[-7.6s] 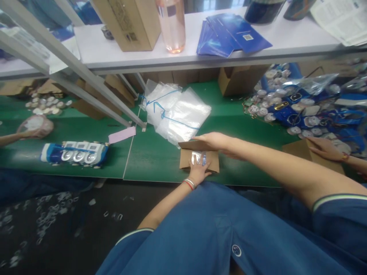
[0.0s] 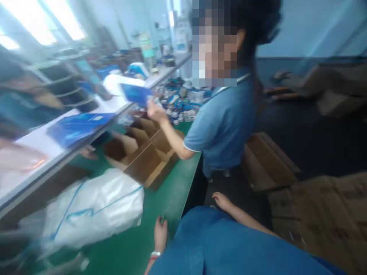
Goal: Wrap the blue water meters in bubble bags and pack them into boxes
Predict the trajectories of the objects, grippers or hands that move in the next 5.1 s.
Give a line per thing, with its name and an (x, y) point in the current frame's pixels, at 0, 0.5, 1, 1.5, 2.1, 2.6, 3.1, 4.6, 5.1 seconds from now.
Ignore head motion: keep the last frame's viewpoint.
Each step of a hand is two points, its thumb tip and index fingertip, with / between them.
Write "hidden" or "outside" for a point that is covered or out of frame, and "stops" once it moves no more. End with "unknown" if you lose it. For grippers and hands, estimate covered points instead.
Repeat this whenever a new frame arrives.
blue and white water meter: hidden outside outside outside outside (157, 226) (163, 212) stops
blue and white water meter: hidden outside outside outside outside (150, 241) (153, 229) stops
blue and white water meter: hidden outside outside outside outside (139, 267) (138, 262) (140, 256) (140, 256)
left hand: (164, 221)/(163, 216) outside outside unknown
right hand: (217, 199)/(211, 199) (197, 196)/(195, 199) (172, 225)/(172, 224) outside outside (154, 229)/(154, 225) (167, 212)/(164, 198) (199, 209)/(196, 209) (212, 199)/(209, 199)

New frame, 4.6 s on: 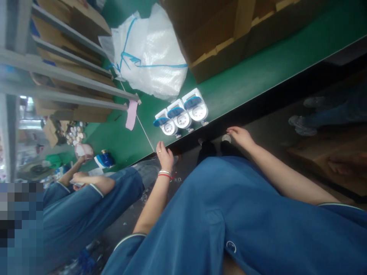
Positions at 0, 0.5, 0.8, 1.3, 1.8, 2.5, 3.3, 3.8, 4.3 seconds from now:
blue and white water meter: (196, 105) (196, 105) (196, 105) (196, 105) (197, 107) (202, 109) (211, 104) hidden hidden
right hand: (231, 132)/(228, 130) (256, 136)/(251, 134) (270, 133)/(265, 130) (255, 121)/(250, 118) (198, 91)/(196, 89) (187, 107)/(190, 102) (200, 98)/(201, 96) unknown

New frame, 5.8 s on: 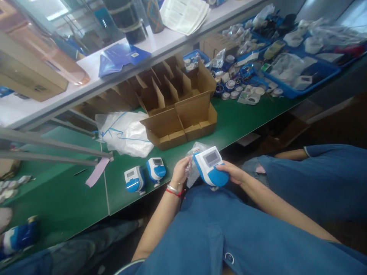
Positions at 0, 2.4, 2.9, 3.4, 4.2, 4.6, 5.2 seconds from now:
blue and white water meter: (211, 167) (189, 115) (208, 125) (203, 126) (210, 125) stops
clear bubble bag: (194, 162) (192, 108) (212, 123) (206, 124) (211, 125) stops
small brown cardboard box: (197, 119) (197, 119) (209, 121) (207, 122) (208, 122) (208, 120) (207, 118)
left hand: (191, 159)/(194, 158) (185, 135)/(188, 132) (209, 128)/(207, 124) unknown
right hand: (216, 169)/(210, 164) (191, 115)/(185, 114) unknown

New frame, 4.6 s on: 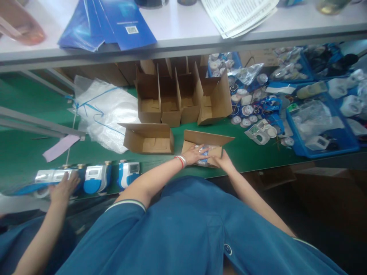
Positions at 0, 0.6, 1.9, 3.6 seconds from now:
small brown cardboard box: (203, 149) (202, 151) (203, 154) (231, 148)
left hand: (199, 159)/(210, 158) (200, 160)/(210, 159) (190, 164)/(196, 156) (132, 173)/(126, 169)
right hand: (217, 155)/(225, 148) (213, 146)/(206, 138) (202, 168)/(198, 157) unknown

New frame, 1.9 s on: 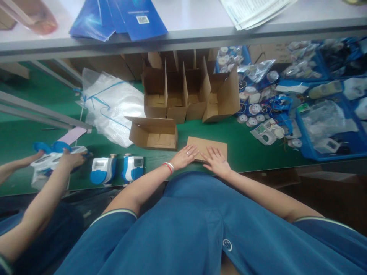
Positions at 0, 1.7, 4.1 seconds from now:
blue and white water meter: (133, 167) (135, 167) (161, 198)
small brown cardboard box: (207, 150) (236, 146) (236, 146)
left hand: (194, 160)/(200, 152) (137, 167)/(130, 162) (144, 180)/(149, 181)

